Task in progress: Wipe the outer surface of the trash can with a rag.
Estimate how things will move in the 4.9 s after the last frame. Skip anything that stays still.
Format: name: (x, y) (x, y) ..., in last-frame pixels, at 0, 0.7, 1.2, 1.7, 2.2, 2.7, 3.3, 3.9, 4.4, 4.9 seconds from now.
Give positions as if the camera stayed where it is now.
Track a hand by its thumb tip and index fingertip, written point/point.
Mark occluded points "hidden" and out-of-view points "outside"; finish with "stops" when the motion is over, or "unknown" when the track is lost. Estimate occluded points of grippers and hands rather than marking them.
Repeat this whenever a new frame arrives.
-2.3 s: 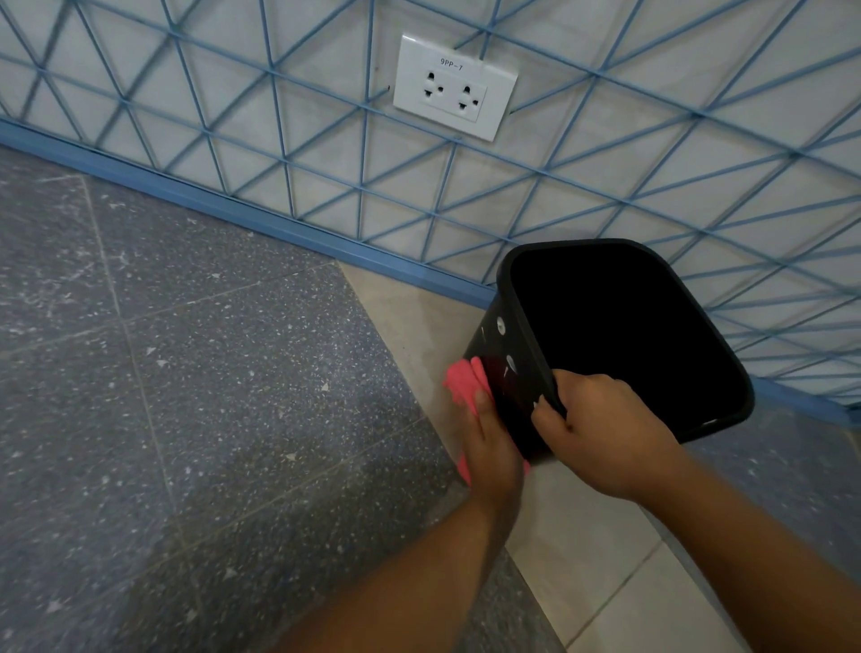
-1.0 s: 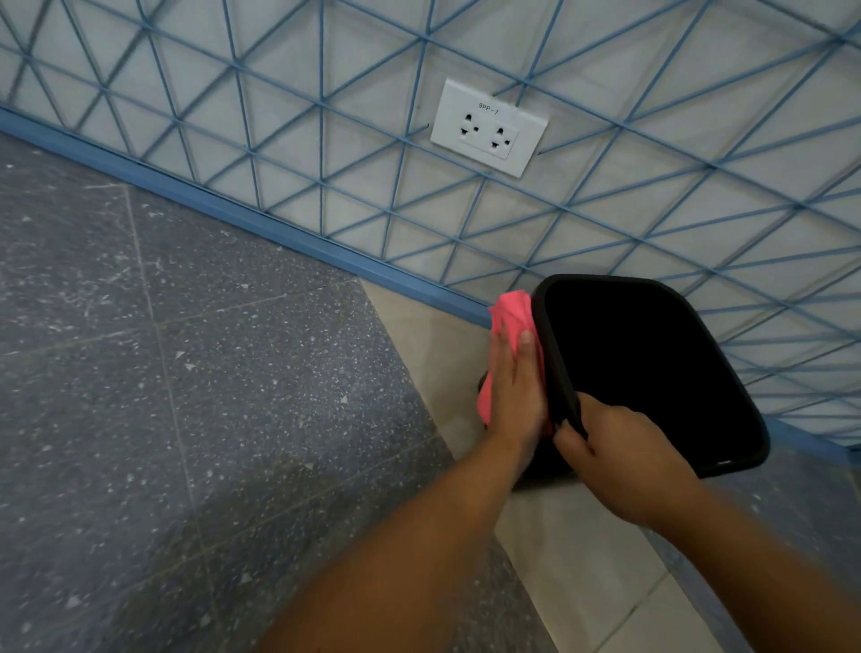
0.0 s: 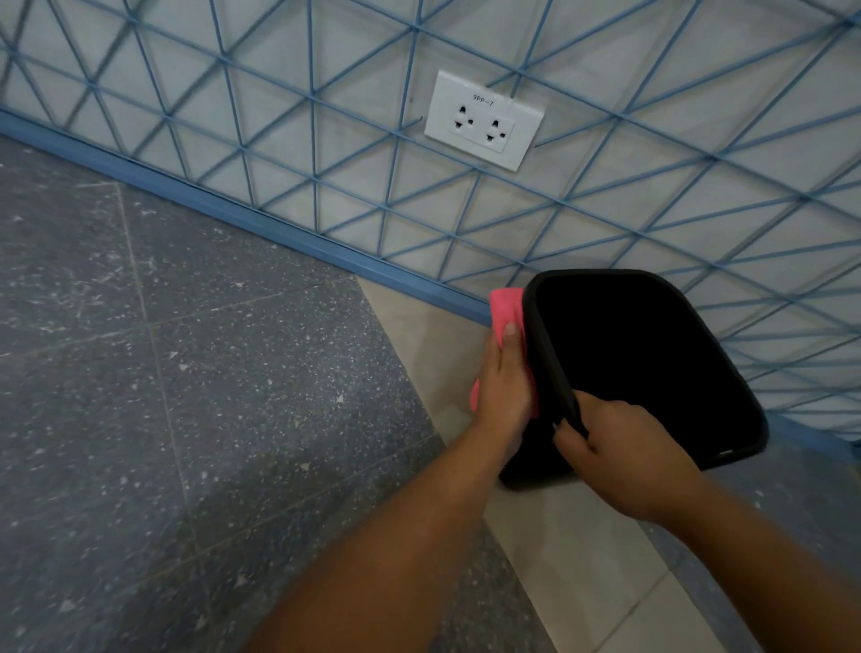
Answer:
pink rag: (506, 320) (508, 328) (502, 317) (499, 327) (504, 331) (504, 325) (501, 321) (499, 320) (496, 338) (501, 320)
left hand: (511, 321)/(518, 316) (531, 325)/(511, 323) (509, 324)/(517, 316) (503, 315)/(512, 316) (519, 330)/(512, 323) (522, 323)/(507, 318) (512, 330)/(520, 323) (508, 329)/(513, 320) (506, 341)/(519, 333) (517, 321)/(508, 315)

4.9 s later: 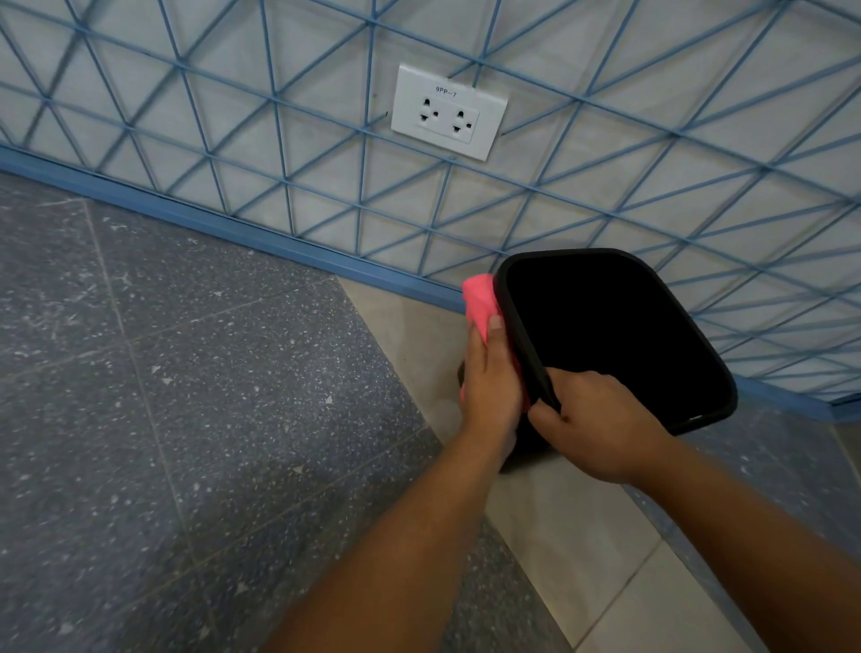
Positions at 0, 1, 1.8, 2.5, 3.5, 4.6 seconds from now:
pink rag: (480, 310) (483, 306) (457, 344) (500, 344) (503, 356) (496, 355)
left hand: (496, 309)/(488, 304) (493, 310)/(503, 303) (454, 339)/(459, 337) (483, 326)/(506, 325) (492, 345)/(505, 348) (487, 350)/(512, 356)
right hand: (525, 400)/(546, 415) (525, 401)/(545, 417) (521, 381)/(541, 412) (566, 377)/(543, 391) (536, 396)/(558, 418) (531, 397)/(533, 406)

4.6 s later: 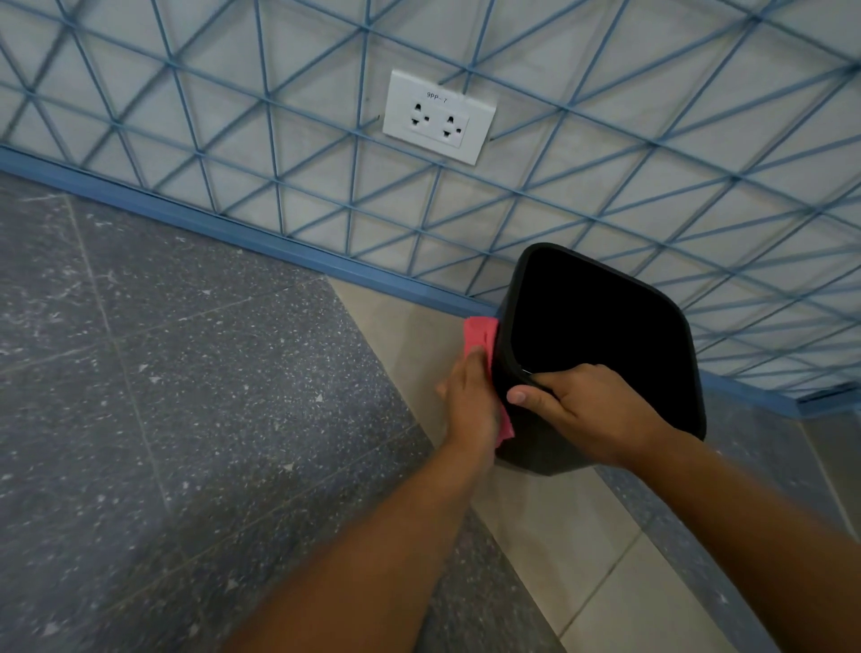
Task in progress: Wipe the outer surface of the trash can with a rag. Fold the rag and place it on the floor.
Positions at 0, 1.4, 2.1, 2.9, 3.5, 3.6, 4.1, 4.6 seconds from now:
black plastic trash can: (599, 347) (595, 349) (587, 352) (559, 323) (553, 303) (557, 313) stops
pink rag: (484, 353) (483, 382) (452, 386) (442, 338) (432, 308) (426, 297) (383, 285) (340, 301)
left hand: (476, 347)/(499, 354) (471, 370)/(491, 369) (438, 348)/(448, 368) (424, 309)/(427, 303) (417, 278)/(417, 267) (412, 262)/(421, 255) (378, 248)/(384, 202) (313, 291)/(318, 291)
right hand: (519, 391)/(520, 401) (519, 395)/(533, 410) (515, 397)/(542, 415) (538, 375)/(517, 349) (515, 354)/(493, 297) (466, 325)/(462, 284) (388, 228)/(381, 233) (363, 251)/(352, 260)

